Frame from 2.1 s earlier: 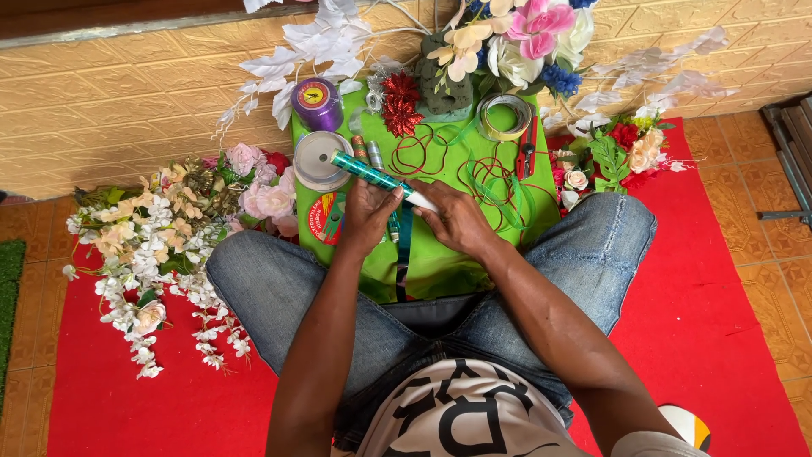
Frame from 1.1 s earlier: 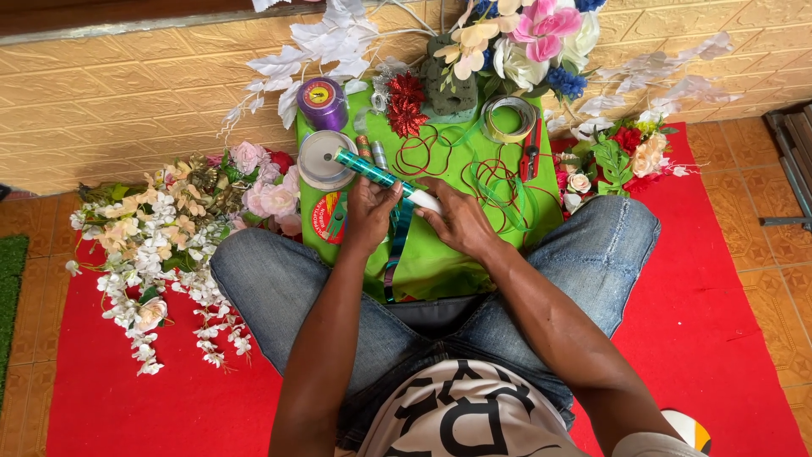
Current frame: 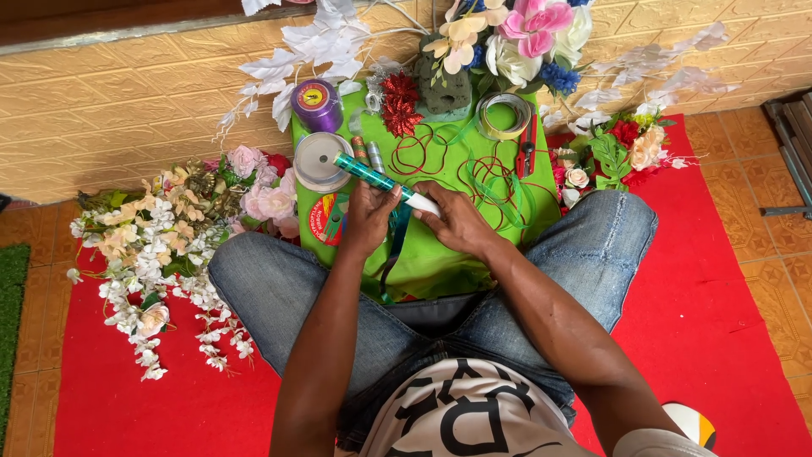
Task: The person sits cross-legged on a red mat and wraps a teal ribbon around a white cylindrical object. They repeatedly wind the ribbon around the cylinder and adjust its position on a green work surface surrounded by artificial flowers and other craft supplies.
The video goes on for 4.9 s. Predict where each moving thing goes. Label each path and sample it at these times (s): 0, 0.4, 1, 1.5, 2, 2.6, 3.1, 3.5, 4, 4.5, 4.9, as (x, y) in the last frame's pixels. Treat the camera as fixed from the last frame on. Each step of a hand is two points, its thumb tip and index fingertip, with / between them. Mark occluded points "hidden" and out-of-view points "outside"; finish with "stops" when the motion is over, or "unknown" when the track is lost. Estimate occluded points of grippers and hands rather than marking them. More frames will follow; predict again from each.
white cylinder wrapped in teal ribbon: (387, 185) (390, 186) (391, 186) (373, 173) (341, 164) (324, 162) (340, 165) (365, 171) (381, 180) (380, 175) (374, 174)
shiny teal ribbon: (396, 241) (400, 240) (404, 243) (397, 238) (424, 209) (419, 188) (393, 232) (400, 236) (394, 249) (384, 248) (385, 249)
thin dark green thread: (482, 182) (482, 182) (482, 182) (482, 182) (482, 182) (474, 172) (489, 172) (465, 178) (464, 181) hidden hidden
left hand: (396, 188)/(388, 168) (403, 188)/(364, 144) (396, 189)/(386, 167) (356, 167)/(359, 168) (327, 168)/(326, 172) (310, 165)/(309, 180) (330, 166)/(321, 169) (363, 171)/(352, 162) (381, 183)/(372, 163) (378, 180)/(381, 174) (386, 180)/(385, 170)
right hand: (419, 214)/(412, 192) (419, 213)/(411, 195) (423, 207)/(415, 188) (411, 223)/(403, 198) (428, 213)/(426, 216) (480, 167)/(472, 170) (498, 149)/(492, 149) (471, 162)/(467, 165) (424, 203)/(416, 194) (418, 207)/(418, 186) (416, 210)/(417, 190)

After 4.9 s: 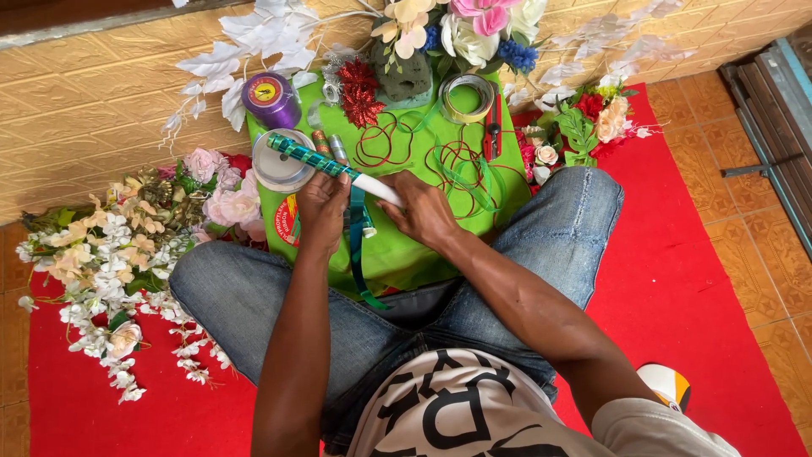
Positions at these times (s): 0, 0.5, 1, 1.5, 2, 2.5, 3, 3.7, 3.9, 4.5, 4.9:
white cylinder wrapped in teal ribbon: (335, 170) (339, 172) (334, 168) (340, 170) (340, 170) (330, 168) (262, 162) (260, 162) (261, 163) (282, 163) (292, 163)
shiny teal ribbon: (355, 246) (348, 243) (347, 239) (349, 239) (349, 242) (343, 239) (316, 233) (318, 235) (319, 235) (326, 237) (329, 236)
thin dark green thread: hidden hidden hidden hidden hidden hidden (408, 149) (395, 169) (393, 171) (394, 168) hidden
left hand: (349, 175)/(347, 164) (354, 181)/(349, 158) (354, 179)/(347, 156) (356, 181)/(347, 157) (355, 180)/(349, 157) (348, 178)/(344, 156) (267, 168)/(258, 150) (264, 165)/(254, 150) (265, 165)/(257, 152) (287, 166)/(277, 151) (301, 166)/(291, 150)
right hand: (383, 203)/(381, 183) (379, 208)/(373, 185) (378, 207)/(373, 180) (378, 210)/(367, 171) (380, 209)/(367, 180) (370, 212)/(360, 179) (411, 178)/(407, 143) (403, 187)/(395, 170) (402, 190)/(395, 174) (404, 180)/(396, 170) (396, 184)/(398, 195)

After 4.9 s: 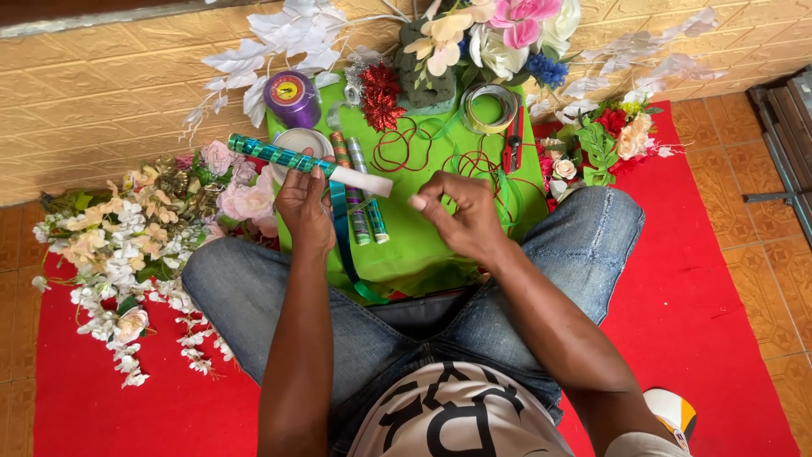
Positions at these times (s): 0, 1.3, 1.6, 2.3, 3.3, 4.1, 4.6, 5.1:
white cylinder wrapped in teal ribbon: (311, 165) (343, 170) (350, 175) (366, 179) (378, 183) (367, 181) stops
shiny teal ribbon: (343, 241) (352, 236) (358, 228) (373, 218) (387, 197) (382, 234) (383, 242) (393, 242)
left hand: (319, 169)/(310, 152) (355, 179)/(345, 156) (360, 180)/(351, 158) (376, 189)/(372, 170) (392, 195)/(389, 178) (385, 189)/(379, 186) (376, 183)/(375, 175) (377, 182)/(368, 169)
right hand: (415, 196)/(417, 208) (394, 265)/(406, 270) (397, 199)/(399, 149) (414, 200)/(415, 163) (397, 218)/(393, 193) (402, 208)/(396, 191) (403, 208)/(391, 188) (411, 195)/(410, 178)

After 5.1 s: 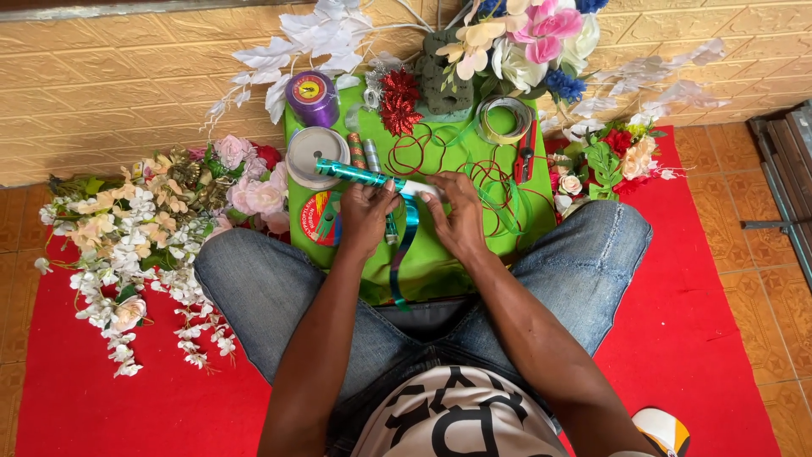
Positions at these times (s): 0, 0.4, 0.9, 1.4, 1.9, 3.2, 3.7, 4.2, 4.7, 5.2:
shiny teal ribbon: (405, 241) (414, 232) (414, 219) (424, 214) (448, 267) (426, 259) (430, 262) (402, 211) (412, 198) (402, 211)
left hand: (393, 181)/(384, 169) (397, 186)/(391, 177) (400, 188)/(397, 184) (411, 190)/(398, 186) (403, 195)/(395, 199) (405, 195)/(393, 201) (405, 194)/(393, 201) (395, 188)/(384, 198) (385, 186)/(376, 195) (398, 189)/(387, 198)
right hand: (426, 195)/(426, 179) (427, 195)/(425, 184) (403, 217)/(415, 199) (407, 216)/(425, 201) (418, 204)/(419, 205) (417, 202)/(418, 211) (416, 203)/(417, 209) (416, 203)/(411, 204) (433, 219)/(420, 170) (406, 210)/(405, 207)

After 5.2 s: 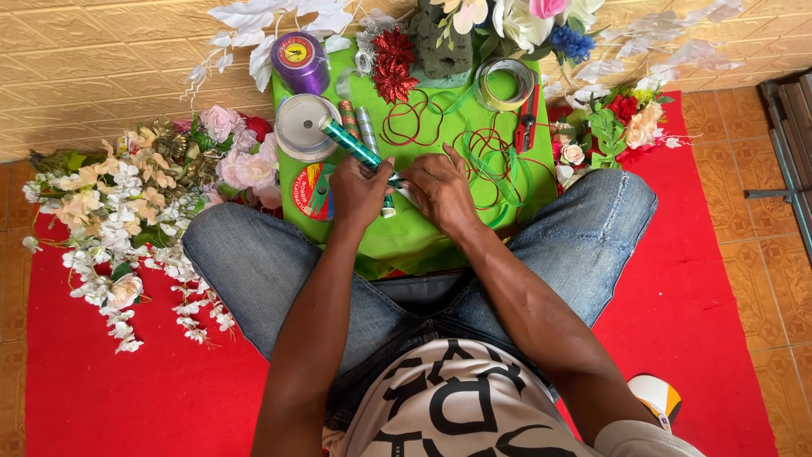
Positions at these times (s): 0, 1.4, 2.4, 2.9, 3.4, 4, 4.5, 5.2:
white cylinder wrapped in teal ribbon: (374, 164) (386, 166) (394, 160) (388, 154) (390, 151) (397, 155) (412, 148) (416, 138)
shiny teal ribbon: (397, 182) (407, 187) (409, 184) (403, 180) (408, 179) (411, 185) (418, 181) (423, 179)
left hand: (393, 159)/(381, 169) (403, 164)/(391, 172) (404, 168)/(396, 162) (394, 161)/(386, 157) (394, 161)/(387, 154) (394, 159)/(399, 160) (411, 178)/(409, 146) (413, 171)/(406, 150)
right hand: (402, 181)/(401, 177) (405, 181)/(409, 185) (408, 175)/(411, 179) (412, 176)/(413, 188) (416, 167)/(414, 171) (411, 177)/(411, 179) (416, 169)/(416, 171) (422, 156)/(419, 163)

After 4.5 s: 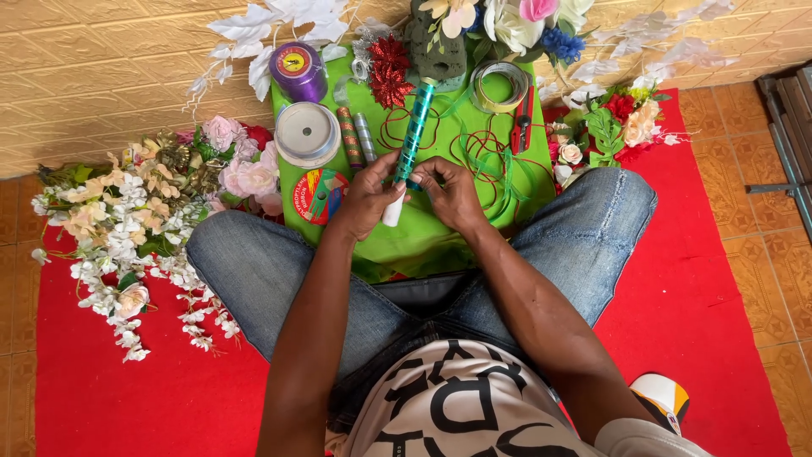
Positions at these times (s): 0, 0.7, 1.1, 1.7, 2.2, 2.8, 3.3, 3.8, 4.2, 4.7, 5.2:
white cylinder wrapped in teal ribbon: (409, 152) (412, 142) (429, 149) (428, 156) (424, 151) (430, 156) (433, 157) (431, 152) (434, 154) (402, 149) (369, 139)
shiny teal ribbon: (415, 184) (420, 182) (436, 195) (438, 203) (435, 199) (438, 208) (441, 210) (440, 208) (440, 205) (432, 199) (425, 188)
left hand: (408, 182)/(406, 150) (409, 175)/(402, 155) (419, 181)/(415, 162) (417, 185)/(413, 165) (414, 182)/(411, 162) (417, 187)/(416, 162) (417, 190)/(418, 163) (415, 188)/(420, 156) (417, 187)/(425, 154) (396, 180)/(392, 149) (370, 170)/(360, 143)
right hand: (412, 173)/(413, 175) (418, 159)/(415, 166) (443, 146)/(430, 163) (435, 152)/(430, 162) (426, 157)/(423, 163) (438, 151)/(431, 161) (440, 149)/(434, 166) (423, 167)/(430, 162) (429, 162)/(433, 165) (435, 163)/(428, 163) (493, 137)/(489, 131)

